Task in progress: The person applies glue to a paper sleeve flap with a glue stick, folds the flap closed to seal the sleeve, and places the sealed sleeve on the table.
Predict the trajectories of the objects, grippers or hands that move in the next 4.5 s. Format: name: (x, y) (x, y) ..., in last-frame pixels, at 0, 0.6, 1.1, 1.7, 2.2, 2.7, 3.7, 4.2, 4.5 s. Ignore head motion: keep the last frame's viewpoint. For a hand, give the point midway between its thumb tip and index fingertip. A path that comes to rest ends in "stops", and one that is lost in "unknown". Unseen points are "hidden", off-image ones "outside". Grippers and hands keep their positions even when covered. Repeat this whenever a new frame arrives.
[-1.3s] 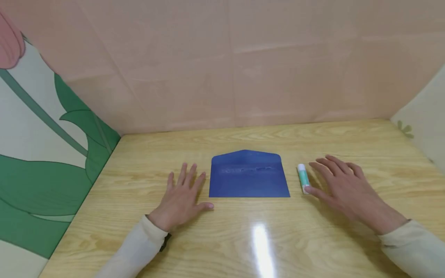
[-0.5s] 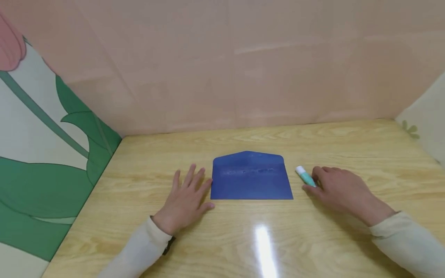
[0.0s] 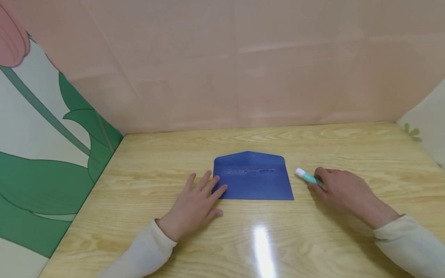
teal and white glue stick: (309, 178) (287, 194) (264, 214) (262, 216) stops
small white glue stick cap: (300, 172) (276, 191) (251, 214) stops
left hand: (232, 199) (249, 206) (263, 215) (261, 220) stops
right hand: (322, 185) (299, 198) (276, 214) (271, 218) (273, 220) (274, 221) (278, 224) stops

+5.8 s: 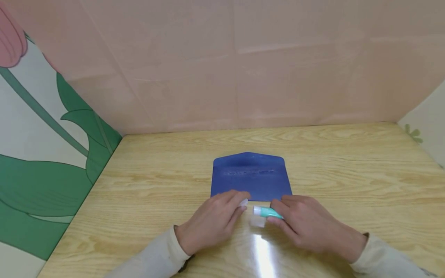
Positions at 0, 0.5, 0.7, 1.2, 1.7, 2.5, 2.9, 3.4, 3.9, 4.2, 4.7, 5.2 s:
teal and white glue stick: (269, 212) (268, 213) (269, 214) (268, 215) (268, 215) (269, 215) (270, 210) (270, 211) (268, 213) (268, 215) (263, 220) (259, 206)
small white glue stick cap: (243, 202) (241, 200) (244, 205) (213, 180) (196, 176) stops
left hand: (256, 202) (255, 203) (256, 206) (224, 182) (207, 176) (209, 177) (224, 182) (247, 205) (263, 214) (267, 220) (266, 222) (260, 209)
right hand: (280, 219) (280, 220) (280, 220) (279, 221) (279, 221) (278, 220) (280, 216) (281, 217) (278, 219) (277, 221) (272, 225) (276, 210)

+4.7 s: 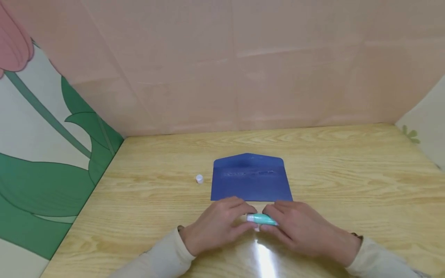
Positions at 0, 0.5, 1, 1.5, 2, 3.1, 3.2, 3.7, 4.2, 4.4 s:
teal and white glue stick: (263, 219) (258, 205) (257, 202) (257, 203) stops
left hand: (266, 221) (259, 209) stops
right hand: (271, 224) (275, 210) (281, 206) (280, 205) (281, 205) (280, 208) (280, 208) (284, 209) (282, 208) (281, 207)

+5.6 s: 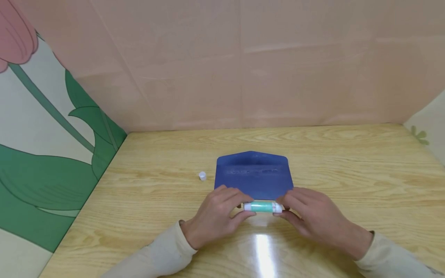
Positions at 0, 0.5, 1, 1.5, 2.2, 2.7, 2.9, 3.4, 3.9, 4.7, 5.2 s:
teal and white glue stick: (262, 207) (263, 208) (264, 206) (263, 204) (263, 201) (262, 204) (262, 204) (264, 207) (263, 209) (270, 226) (281, 211)
left hand: (263, 209) (263, 210) (264, 209) (264, 206) (262, 204) (262, 207) (262, 207) (263, 209) (265, 212) (272, 226) (260, 210)
right hand: (286, 211) (285, 211) (285, 211) (285, 208) (285, 205) (286, 206) (286, 208) (286, 210) (284, 218) (273, 232) (283, 216)

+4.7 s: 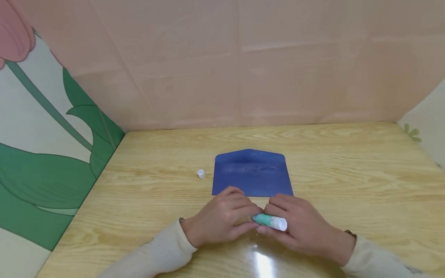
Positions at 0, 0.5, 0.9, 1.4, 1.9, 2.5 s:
blue paper envelope: (252, 175) (252, 175) (252, 175) (255, 180) (264, 192) (264, 192)
teal and white glue stick: (268, 221) (278, 206) (281, 200) (280, 201) (272, 200) (238, 177)
left hand: (270, 221) (258, 206) (243, 193) (246, 202) (253, 216) (249, 212)
right hand: (271, 227) (281, 211) (286, 206) (286, 206) (277, 204) (250, 183)

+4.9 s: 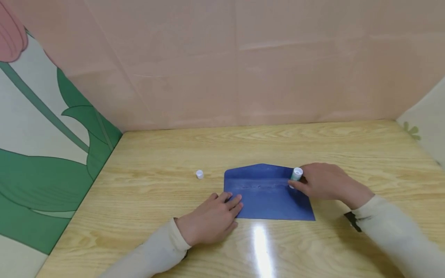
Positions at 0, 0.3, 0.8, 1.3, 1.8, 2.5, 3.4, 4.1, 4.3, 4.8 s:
teal and white glue stick: (295, 178) (301, 177) (287, 176) (240, 180) (226, 180) (227, 179) (229, 180) (258, 179) (270, 178) (296, 179)
right hand: (306, 186) (312, 186) (298, 185) (253, 188) (236, 186) (234, 181) (238, 185) (269, 185) (281, 185) (306, 186)

